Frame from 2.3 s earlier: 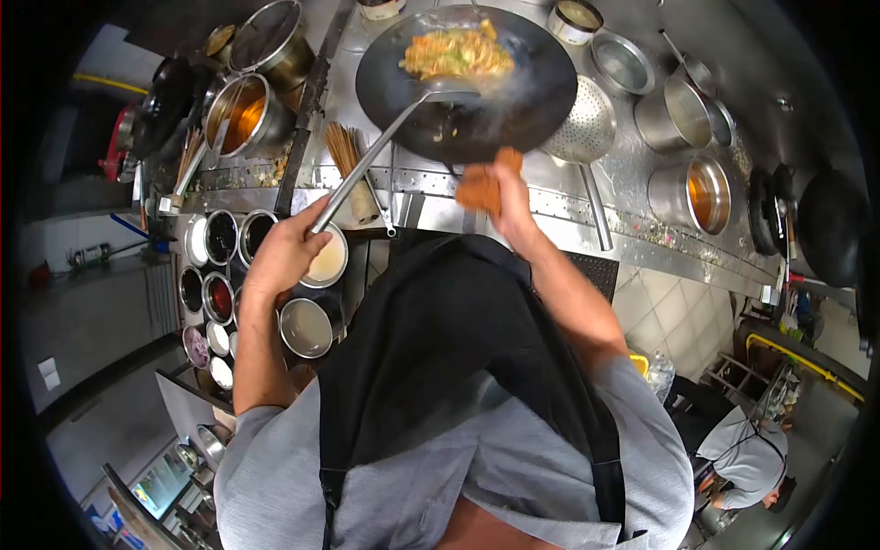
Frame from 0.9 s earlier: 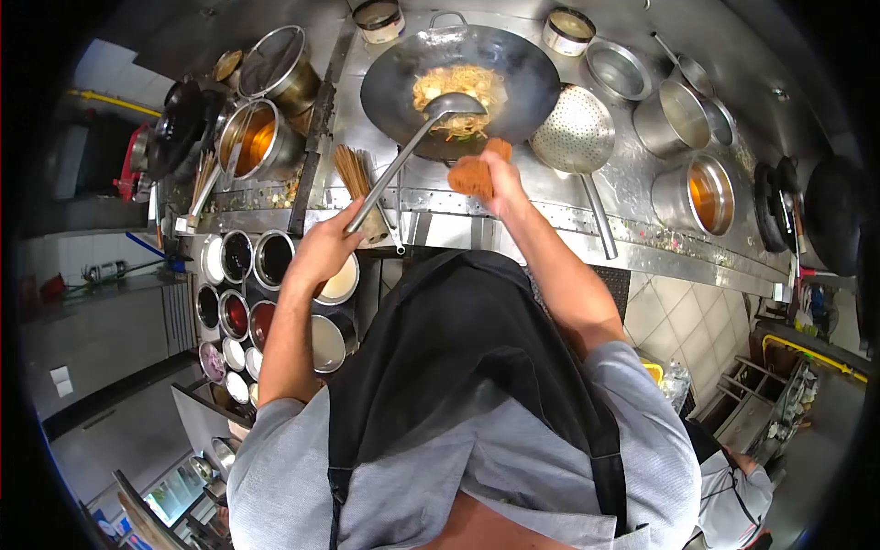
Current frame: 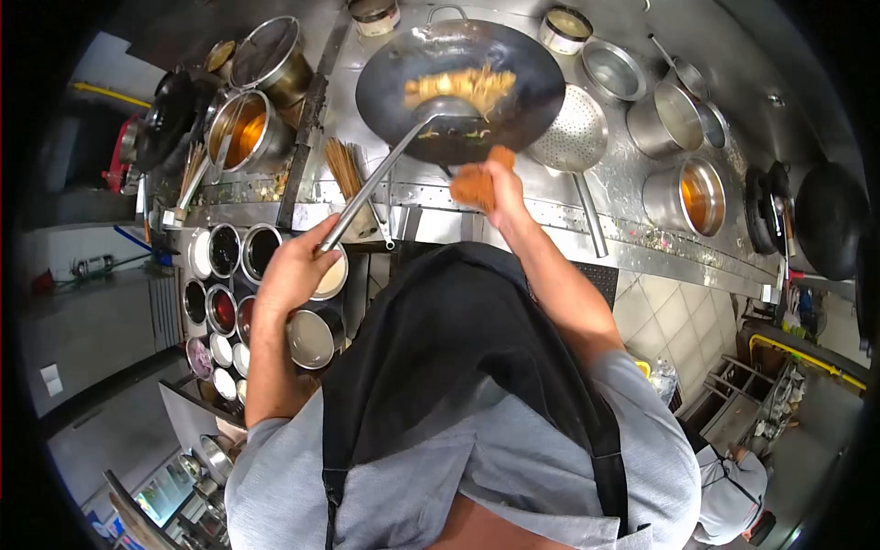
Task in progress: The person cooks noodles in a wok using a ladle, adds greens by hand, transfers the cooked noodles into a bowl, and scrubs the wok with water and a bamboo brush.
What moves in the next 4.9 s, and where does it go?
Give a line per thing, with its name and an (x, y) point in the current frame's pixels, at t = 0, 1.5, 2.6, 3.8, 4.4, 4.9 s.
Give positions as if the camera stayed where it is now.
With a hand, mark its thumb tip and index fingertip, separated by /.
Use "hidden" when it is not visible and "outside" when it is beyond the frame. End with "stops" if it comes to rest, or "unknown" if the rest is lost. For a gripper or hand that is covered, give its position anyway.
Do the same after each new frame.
black wok: (461, 91) (456, 81) (452, 74) (457, 88) (454, 79) (452, 70)
long metal ladle: (385, 166) (378, 153) (379, 141) (373, 159) (376, 160) (395, 136)
orange cloth: (477, 183) (464, 157) (460, 155) (464, 169) (462, 160) (461, 155)
stir-fried noodles: (459, 88) (433, 79) (448, 75) (454, 91) (454, 89) (451, 74)
left hand: (335, 255)/(334, 214) (314, 224)/(325, 187) (352, 209)/(347, 180) (317, 253)/(318, 213) (327, 249)/(328, 208) (375, 195)/(369, 165)
right hand: (483, 164)/(467, 165) (470, 141)/(463, 140) (468, 137)/(456, 136) (474, 150)/(460, 151) (471, 141)/(460, 140) (468, 138)/(454, 140)

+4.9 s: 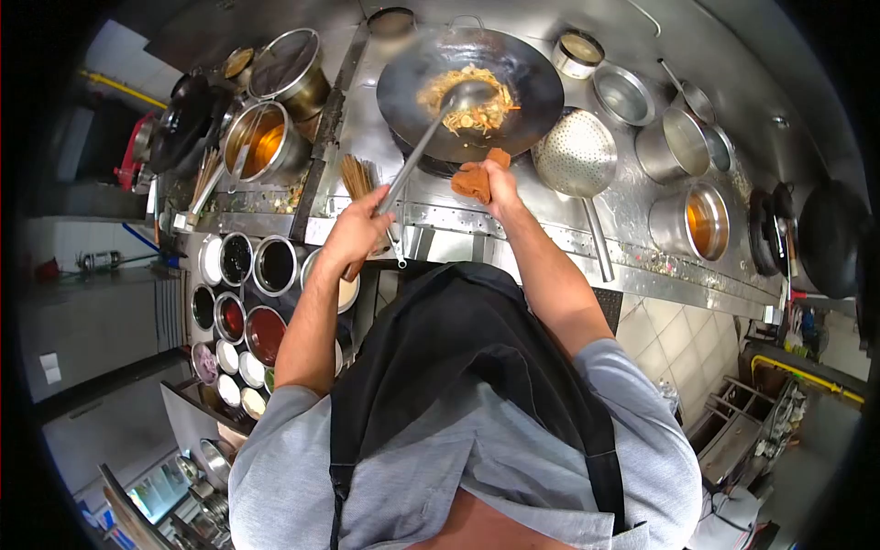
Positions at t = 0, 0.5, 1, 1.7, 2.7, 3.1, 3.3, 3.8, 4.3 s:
black wok: (470, 95) (472, 95) (471, 108) (474, 111) (473, 101) (472, 112) (468, 114) (471, 111) (475, 103)
long metal ladle: (414, 159) (438, 137) (394, 180) (408, 193) (402, 140) (407, 195) (407, 188) (404, 194) (395, 182)
orange cloth: (476, 179) (475, 177) (473, 186) (469, 187) (472, 180) (473, 186) (473, 199) (474, 194) (483, 183)
stir-fried noodles: (469, 99) (468, 104) (460, 104) (466, 122) (468, 104) (475, 120) (468, 116) (468, 109) (473, 117)
left hand: (393, 216)/(388, 186) (414, 174)/(416, 143) (334, 252)/(337, 219) (362, 261)/(364, 224) (402, 187)/(390, 166) (364, 273)/(367, 233) (376, 247)/(380, 209) (363, 260)/(363, 223) (338, 264)/(339, 222)
right hand: (483, 163)/(470, 164) (482, 163)/(467, 165) (483, 162)/(479, 162) (479, 171)/(470, 170) (481, 161)/(467, 161) (480, 169)/(477, 166) (479, 185)/(469, 181) (480, 177)/(465, 178) (492, 164)/(481, 164)

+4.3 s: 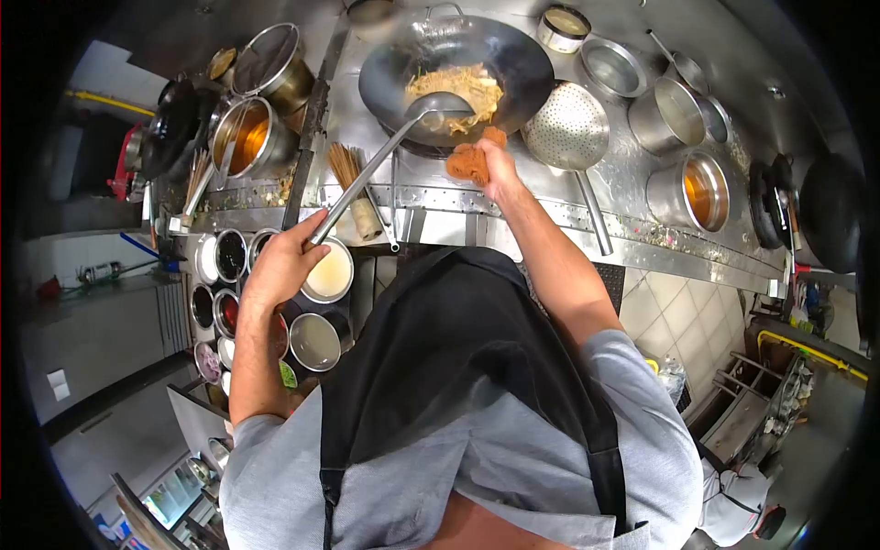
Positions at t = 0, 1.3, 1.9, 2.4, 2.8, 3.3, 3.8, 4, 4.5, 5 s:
black wok: (457, 80) (453, 74) (454, 72) (452, 72) (452, 89) (446, 94) (453, 89) (455, 80) (455, 76) (460, 122)
long metal ladle: (375, 162) (421, 153) (390, 129) (401, 124) (367, 178) (370, 182) (388, 165) (390, 144) (391, 155) (388, 145)
orange cloth: (470, 159) (468, 158) (467, 156) (471, 156) (451, 170) (458, 180) (462, 170) (464, 158) (465, 157) (482, 236)
stir-fried noodles: (455, 94) (443, 77) (451, 80) (436, 78) (432, 97) (435, 93) (452, 96) (452, 83) (458, 87) (442, 55)
left hand: (323, 249)/(322, 207) (403, 208)/(397, 178) (377, 180)/(371, 155) (355, 173)/(369, 139) (314, 248)/(317, 217) (330, 262)/(329, 223) (352, 235)/(350, 200) (356, 208)/(353, 180) (378, 220)/(374, 189) (347, 231)/(347, 190)
right hand: (478, 140)/(467, 141) (472, 141)/(460, 142) (473, 137)/(457, 142) (471, 139)/(457, 142) (457, 151)/(449, 151) (464, 162)/(453, 163) (469, 151)/(454, 151) (468, 142)/(459, 142) (471, 140)/(460, 140) (485, 223)/(471, 218)

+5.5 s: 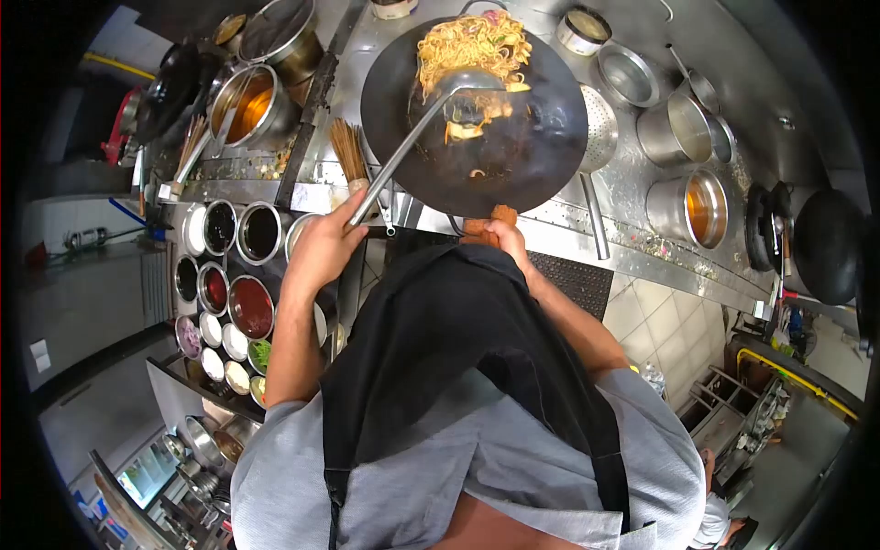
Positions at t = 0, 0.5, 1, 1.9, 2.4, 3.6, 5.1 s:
black wok: (474, 115) (468, 69) (464, 62) (466, 73) (473, 76) (475, 65) (474, 96)
long metal ladle: (401, 151) (400, 134) (428, 74) (394, 142) (394, 143) (387, 111) (390, 154)
orange cloth: (485, 227) (481, 145) (483, 145) (466, 161) (464, 161) (475, 146) (485, 210)
stir-fried noodles: (473, 54) (471, 63) (464, 57) (457, 62) (467, 77) (477, 73) (472, 65)
left hand: (360, 230)/(361, 187) (370, 196)/(368, 162) (417, 117)/(409, 93) (352, 208)/(354, 173) (339, 210)/(348, 173) (349, 178)/(346, 147) (333, 249)/(336, 204)
right hand: (489, 216)/(471, 209) (485, 128)/(476, 129) (490, 127)/(471, 130) (472, 147)/(458, 145) (472, 144)/(457, 143) (483, 130)/(467, 131) (489, 199)/(472, 196)

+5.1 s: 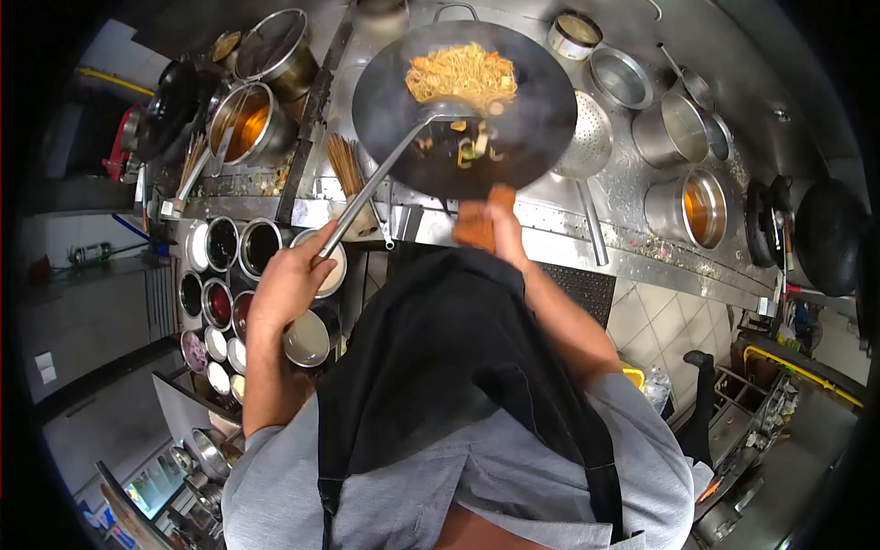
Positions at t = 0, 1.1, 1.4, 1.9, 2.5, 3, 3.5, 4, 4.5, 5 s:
black wok: (465, 109) (497, 93) (483, 117) (481, 127) (468, 163) (415, 340) (414, 533) outside outside outside
long metal ladle: (382, 170) (377, 166) (449, 199) (415, 187) (465, 289) (533, 435) outside outside outside outside
orange cloth: (480, 221) (493, 225) (500, 239) (508, 236) (574, 216) (566, 265) (491, 455) (457, 520) (416, 528) (373, 527)
stir-fried noodles: (461, 77) (489, 88) (494, 122) (475, 133) (462, 163) (385, 308) (407, 510) outside (452, 538) (452, 527)
left hand: (330, 266)/(331, 221) (368, 244)/(359, 206) (428, 243)/(443, 227) (391, 239)/(406, 224) (480, 322)/(473, 291) (579, 441)/(539, 423) (571, 545)/(544, 541) outside (544, 545)/(527, 542) (549, 529)/(529, 546)
right hand: (483, 211)/(467, 208) (499, 205)/(503, 191) (504, 218)/(502, 209) (501, 237)/(497, 229) (567, 226)/(553, 222) (549, 271)/(530, 268) (478, 467)/(459, 469) (442, 530)/(428, 535) (403, 537)/(390, 541) (364, 537)/(355, 540)

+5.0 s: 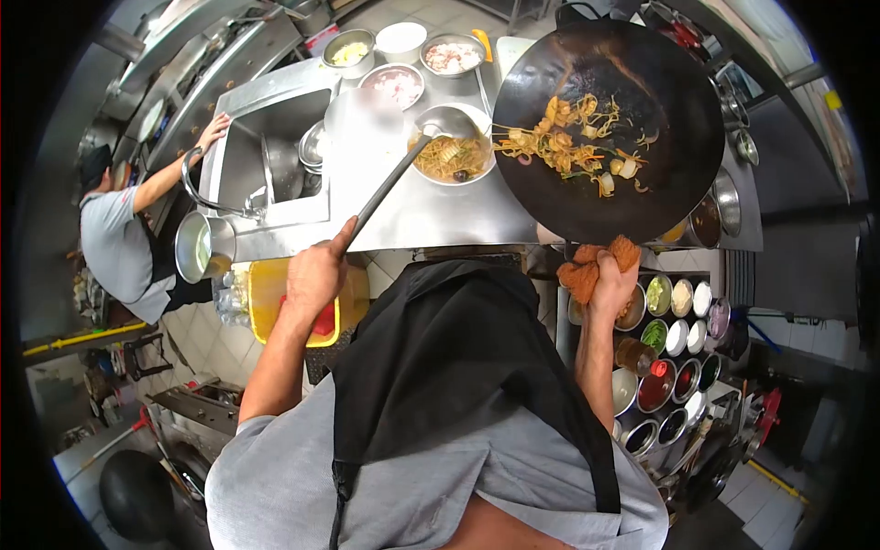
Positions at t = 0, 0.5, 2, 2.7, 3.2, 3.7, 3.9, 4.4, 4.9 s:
black wok: (609, 132) (595, 121) (569, 104) (577, 111) (578, 107) (564, 98) (562, 94) (563, 92) (571, 99)
long metal ladle: (384, 190) (422, 153) (443, 180) (430, 157) (414, 162) (419, 127) (387, 132) (385, 137) (355, 138)
orange cloth: (587, 272) (589, 253) (550, 239) (554, 242) (555, 239) (546, 234) (550, 228) (553, 218) (560, 223)
left hand: (338, 263)/(353, 217) (374, 241)/(382, 193) (353, 232)/(377, 200) (340, 206)/(369, 173) (323, 211)/(350, 180) (361, 176)/(382, 141) (313, 171)/(343, 140) (315, 189)/(338, 152) (281, 181)/(306, 152)
right hand: (602, 252)/(611, 238) (602, 233)/(613, 219) (567, 220)/(580, 208) (572, 223)/(584, 214) (572, 220)/(586, 204) (564, 213)/(575, 198) (566, 207)/(576, 194) (568, 200)/(581, 191) (575, 205)/(587, 194)

